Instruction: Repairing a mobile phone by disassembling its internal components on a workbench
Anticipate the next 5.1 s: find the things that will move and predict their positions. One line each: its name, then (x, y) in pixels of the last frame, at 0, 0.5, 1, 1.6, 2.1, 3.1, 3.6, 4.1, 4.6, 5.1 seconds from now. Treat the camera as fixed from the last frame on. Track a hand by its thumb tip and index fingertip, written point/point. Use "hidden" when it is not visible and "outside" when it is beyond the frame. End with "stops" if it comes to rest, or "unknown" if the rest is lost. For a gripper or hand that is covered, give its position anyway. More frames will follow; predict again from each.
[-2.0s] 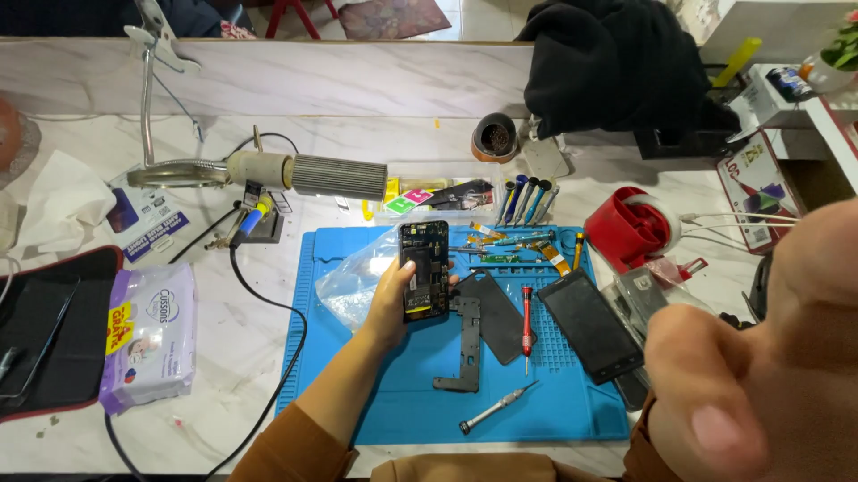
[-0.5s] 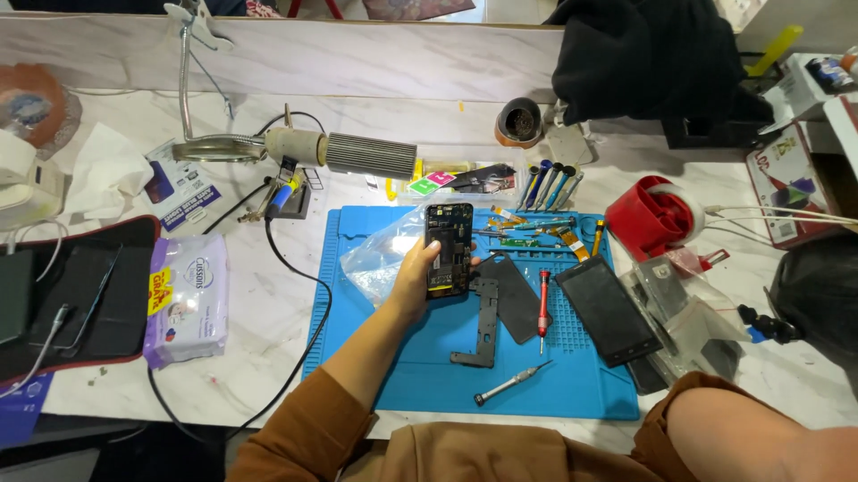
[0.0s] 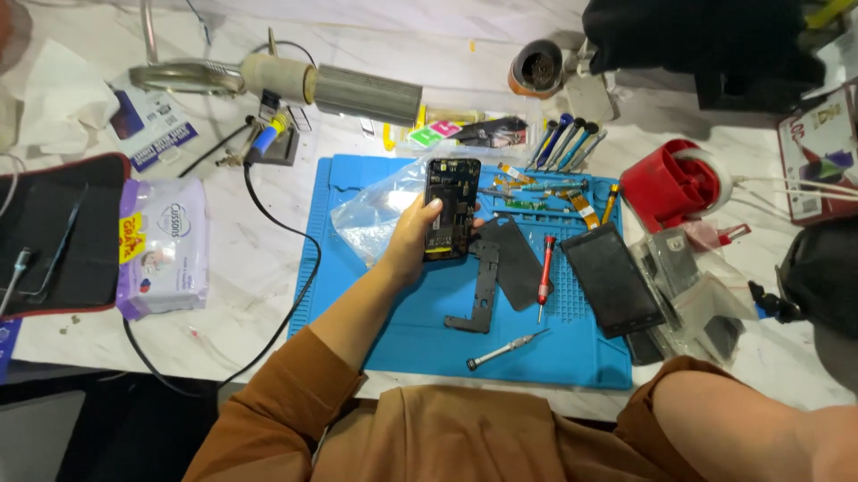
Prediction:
opened black smartphone: (450, 209) (452, 208) (451, 209) (446, 203) (448, 206) (475, 232) (482, 242) (483, 242) (486, 239) (477, 264)
black L-shaped inner phone frame: (483, 287) (483, 287) (483, 287) (483, 287) (508, 283) (509, 249) (504, 246) (502, 249) (500, 241) (491, 264)
left hand: (443, 199)/(462, 189) (444, 199)/(464, 189) (442, 201)/(465, 190) (433, 193)/(457, 183) (423, 195)/(463, 187) (466, 222)/(493, 216) (494, 269)/(500, 236) (501, 277)/(508, 250) (492, 268)/(503, 245) (475, 241)/(476, 267)

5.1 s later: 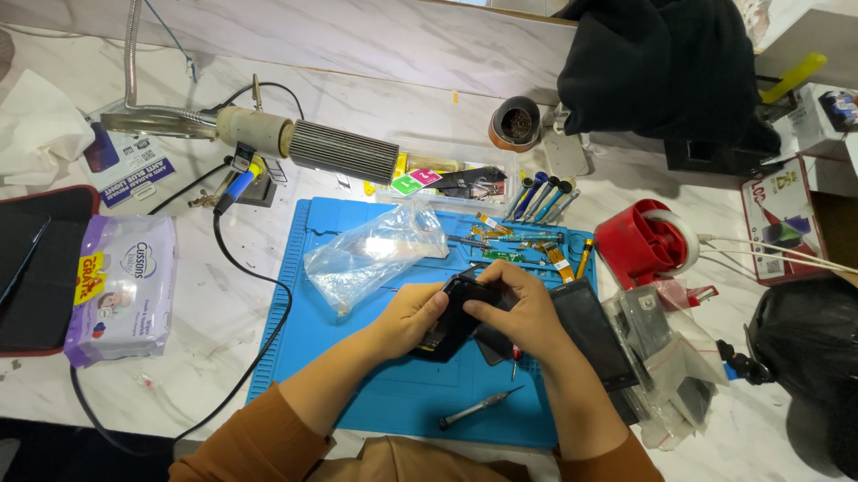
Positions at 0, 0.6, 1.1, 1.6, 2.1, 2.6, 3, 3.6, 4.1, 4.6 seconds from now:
opened black smartphone: (446, 317) (447, 333) (446, 336) (446, 337) (449, 336) (449, 338) (449, 345) (457, 340) (456, 320) (451, 280)
black L-shaped inner phone frame: (460, 319) (461, 336) (460, 339) (461, 342) (461, 341) (462, 343) (463, 350) (472, 347) (471, 325) (462, 285)
left hand: (445, 293)/(446, 320) (447, 291)/(443, 323) (446, 291)/(448, 323) (446, 295)/(459, 325) (446, 294)/(448, 323) (444, 290)/(449, 322) (462, 311)/(454, 330) (466, 323)/(476, 320) (452, 298)/(465, 288) (451, 291)/(458, 246)
right hand: (464, 306)/(475, 291) (461, 303)/(476, 320) (461, 298)/(480, 325) (463, 298)/(481, 328) (454, 309)/(472, 328) (460, 304)/(467, 325) (463, 302)/(477, 329) (477, 291)/(460, 302) (473, 284)/(483, 282) (454, 293)/(476, 269)

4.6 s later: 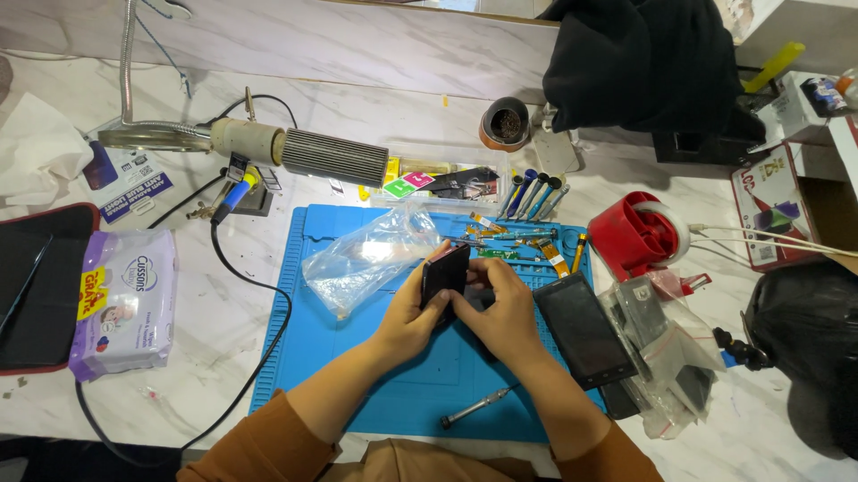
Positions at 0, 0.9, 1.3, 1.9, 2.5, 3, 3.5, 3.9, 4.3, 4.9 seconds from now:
opened black smartphone: (444, 278) (448, 281) (450, 282) (457, 283) (453, 289) (451, 293) (452, 300) (442, 277) (449, 278) (427, 280)
black L-shaped inner phone frame: (454, 283) (461, 305) (464, 295) (470, 285) (472, 305) (472, 309) (469, 306) (462, 304) (470, 298) (486, 298)
left hand: (444, 289)/(449, 244) (443, 294)/(446, 252) (444, 295)/(450, 253) (448, 298)/(457, 258) (452, 300)/(462, 262) (455, 299)/(463, 262) (452, 298)/(457, 265) (445, 290)/(453, 257) (446, 289)/(455, 255) (428, 278)/(427, 242)
right hand: (448, 291)/(468, 267) (453, 290)/(477, 280) (454, 290)/(478, 283) (458, 290)/(484, 276) (477, 274)/(483, 278) (474, 274)/(483, 283) (472, 274)/(481, 281) (468, 284)/(480, 285) (480, 274)/(485, 279) (507, 252)/(502, 266)

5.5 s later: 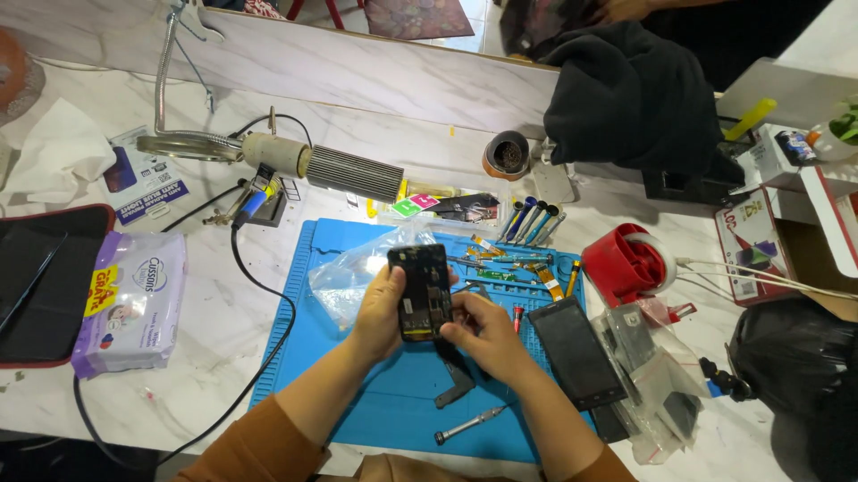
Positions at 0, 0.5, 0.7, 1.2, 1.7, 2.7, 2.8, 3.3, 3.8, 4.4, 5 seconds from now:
opened black smartphone: (421, 292) (444, 309) (482, 289) (469, 299) (471, 300) (437, 327) stops
left hand: (402, 268)/(422, 260) (425, 286)/(450, 283) (449, 306)/(451, 321) (461, 335)/(441, 358) (461, 339)/(439, 360) (436, 311)/(439, 302) (434, 311)/(437, 305) (430, 307)/(427, 310) (428, 310)/(427, 311) (413, 287)/(431, 298) (437, 322)/(431, 310)
right hand: (435, 329)/(442, 314) (433, 329)/(444, 329) (471, 300)/(466, 304) (482, 304)/(461, 300) (488, 306)/(468, 287) (455, 332)/(441, 336) (454, 332)/(437, 332) (450, 334)/(434, 333) (453, 334)/(436, 333) (457, 327)/(461, 348) (456, 336)/(443, 342)

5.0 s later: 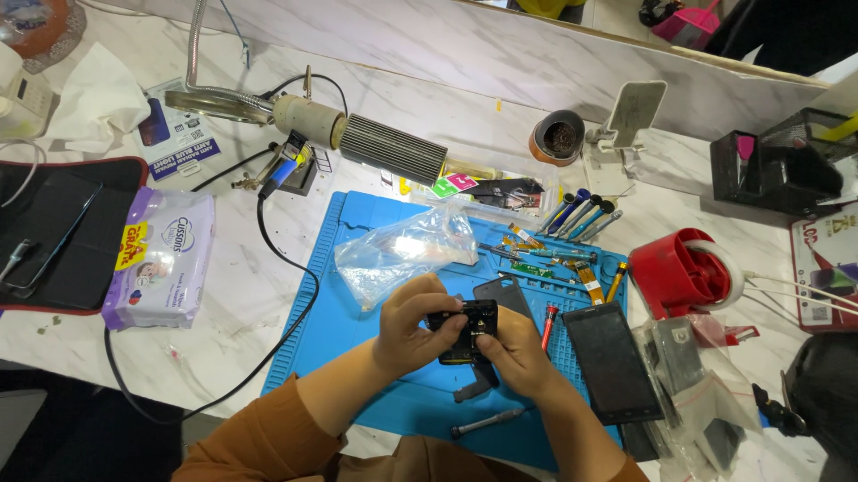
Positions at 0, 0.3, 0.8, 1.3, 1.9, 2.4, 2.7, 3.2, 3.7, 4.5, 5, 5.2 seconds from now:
opened black smartphone: (463, 328) (462, 329) (461, 331) (454, 335) (456, 339) (474, 302) (478, 301) (476, 295) (477, 293) (480, 291) (472, 280) (449, 261)
left hand: (463, 319)/(458, 306) (474, 317)/(457, 306) (455, 318)/(457, 304) (448, 309)/(443, 311) (446, 300)/(443, 297) (471, 288)/(476, 292) (481, 300)/(477, 313) (475, 292)/(477, 307) (489, 305)/(478, 301) (483, 301)/(474, 307) (466, 289)/(473, 272) (448, 265)/(451, 246)
right hand: (481, 335)/(466, 337) (477, 337)/(460, 333) (479, 339)/(463, 338) (468, 342)/(458, 342) (469, 342)/(460, 347) (500, 311)/(481, 335) (493, 316)/(474, 338) (478, 328)/(471, 343) (468, 325)/(474, 339) (465, 328)/(469, 331) (485, 307)/(485, 314) (530, 279)/(526, 278)

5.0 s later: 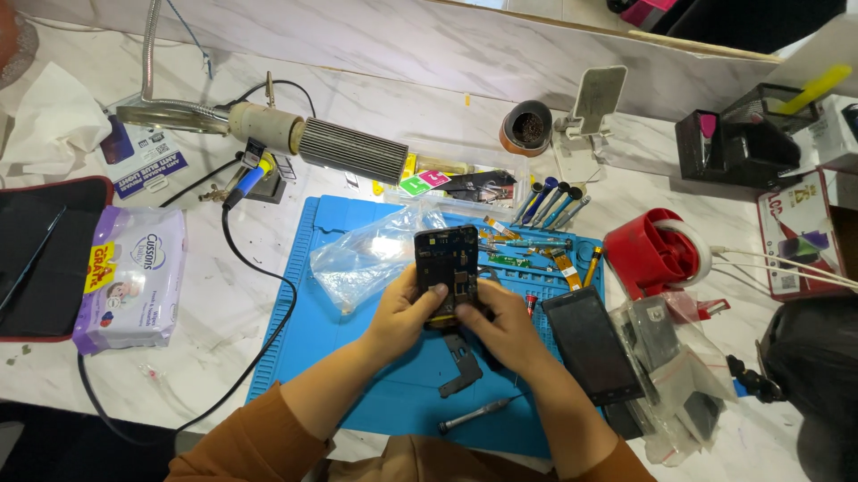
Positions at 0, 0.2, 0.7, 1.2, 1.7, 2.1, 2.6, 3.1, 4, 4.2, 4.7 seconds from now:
opened black smartphone: (446, 276) (422, 258) (411, 253) (407, 283) (406, 287) (405, 286) (406, 286) (428, 262) stops
black phone back cover: (489, 321) (489, 321) (489, 321) (489, 321) (489, 321) (489, 321) (489, 321) (489, 321) (482, 319) (480, 312) (501, 278)
left hand: (442, 285)/(447, 268) (422, 262)/(424, 243) (411, 251)/(410, 233) (386, 260)/(460, 252) (380, 264)/(473, 263) (377, 263)/(474, 262) (381, 261)/(474, 262) (410, 261)/(415, 221) (407, 264)/(416, 220) (405, 263)/(416, 219) (398, 262)/(412, 216)
right hand: (461, 301)/(463, 308) (504, 270)/(500, 270) (518, 276)/(519, 265) (497, 298)/(503, 289) (493, 301)/(493, 288) (494, 299)/(490, 286) (492, 299)/(491, 286) (493, 298)/(492, 284) (469, 335)/(481, 279) (472, 333)/(479, 278) (489, 301)/(509, 269)

